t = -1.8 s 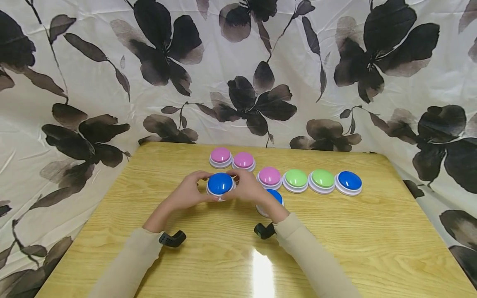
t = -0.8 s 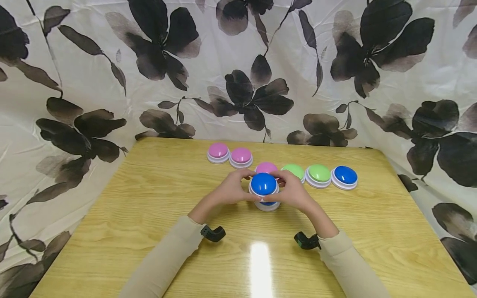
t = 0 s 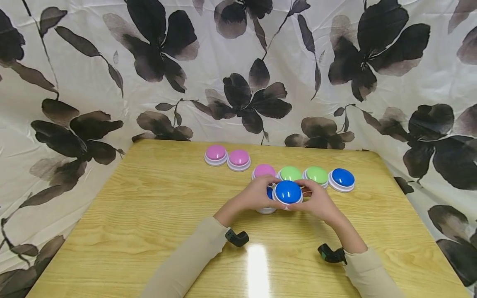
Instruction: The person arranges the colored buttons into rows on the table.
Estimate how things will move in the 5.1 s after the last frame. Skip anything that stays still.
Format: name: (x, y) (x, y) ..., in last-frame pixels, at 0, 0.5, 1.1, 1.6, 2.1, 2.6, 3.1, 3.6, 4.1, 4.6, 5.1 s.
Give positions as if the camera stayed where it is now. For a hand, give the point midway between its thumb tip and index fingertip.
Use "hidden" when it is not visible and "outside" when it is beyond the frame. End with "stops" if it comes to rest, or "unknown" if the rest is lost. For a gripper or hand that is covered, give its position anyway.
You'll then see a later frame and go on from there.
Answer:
blue button with white base: (288, 194) (296, 195) (295, 196) (294, 198) (295, 199) (294, 200) stops
right hand: (282, 193) (289, 194) (289, 196) (288, 196) (289, 197) (289, 198) (288, 199) (288, 199) (290, 199) (290, 198) (294, 194)

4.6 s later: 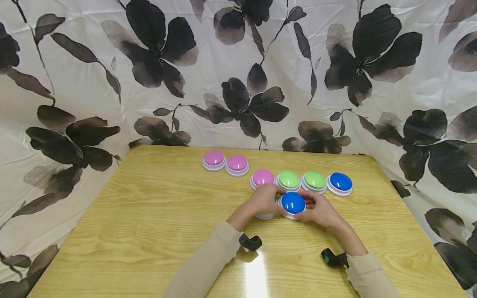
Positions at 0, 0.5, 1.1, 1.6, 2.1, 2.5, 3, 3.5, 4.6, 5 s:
left hand: (280, 202) (277, 196) (252, 181) (221, 179) (197, 171) (193, 165) (196, 160) (200, 160) (204, 161) (204, 156)
right hand: (288, 203) (292, 198) (285, 188) (266, 176) (241, 162) (225, 154) (212, 152) (213, 154) (212, 159) (211, 155)

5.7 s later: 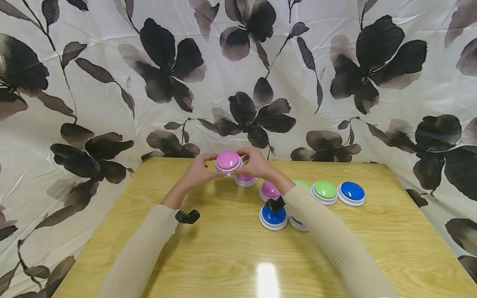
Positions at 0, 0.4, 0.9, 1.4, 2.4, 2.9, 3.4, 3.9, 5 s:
pink button with white base: (228, 162) (241, 172) (261, 186) (284, 197) (316, 210) (328, 214) (334, 210) stops
left hand: (217, 163) (230, 173) (251, 188) (272, 198) (302, 209) (315, 213) (321, 210) (323, 208) (321, 214)
right hand: (227, 162) (238, 171) (257, 186) (279, 197) (310, 210) (321, 214) (327, 210) (330, 209) (327, 212)

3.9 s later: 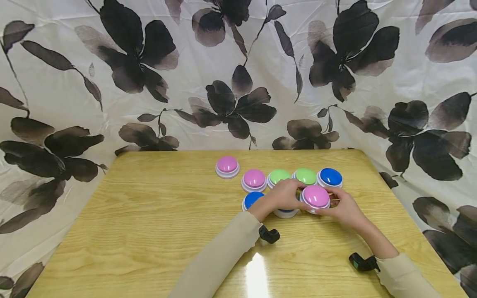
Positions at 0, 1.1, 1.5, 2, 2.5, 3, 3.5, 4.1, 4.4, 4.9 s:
left hand: (304, 197) (302, 202) (301, 203) (300, 199) (300, 200) (300, 200) (298, 192) (275, 181) (252, 174) (226, 170)
right hand: (310, 197) (307, 200) (307, 201) (308, 200) (308, 200) (307, 200) (311, 190) (287, 172) (273, 173) (255, 178)

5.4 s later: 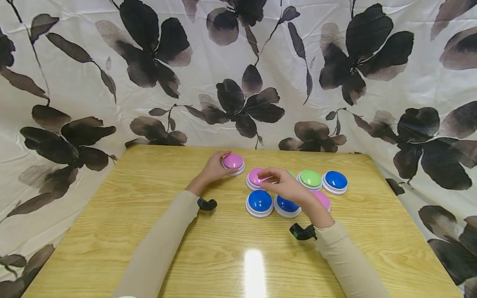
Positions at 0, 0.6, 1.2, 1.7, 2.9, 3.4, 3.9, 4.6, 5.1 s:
pink button with white base: (233, 164) (233, 164) (226, 171) (220, 182) (215, 198) (215, 197) (215, 197) (220, 189) (247, 176)
left hand: (228, 161) (227, 163) (221, 171) (215, 182) (206, 198) (207, 198) (207, 197) (211, 189) (238, 177)
right hand: (252, 179) (245, 176) (231, 175) (221, 178) (213, 197) (211, 198) (212, 197) (217, 189) (243, 177)

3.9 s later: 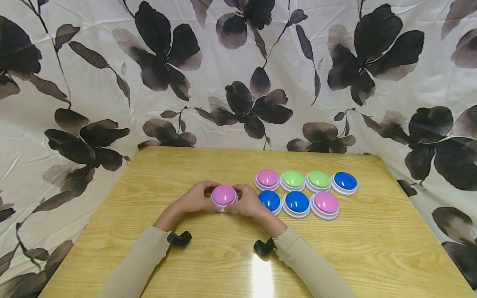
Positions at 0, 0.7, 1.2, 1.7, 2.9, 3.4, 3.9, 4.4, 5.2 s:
pink button with white base: (224, 197) (229, 189) (255, 176) (285, 171) (348, 177) (365, 187) (362, 193) (360, 199) (356, 203)
left hand: (216, 197) (220, 188) (247, 177) (276, 172) (335, 177) (351, 186) (348, 191) (346, 196) (341, 201)
right hand: (221, 197) (226, 188) (252, 176) (281, 172) (343, 178) (358, 187) (357, 194) (354, 199) (350, 202)

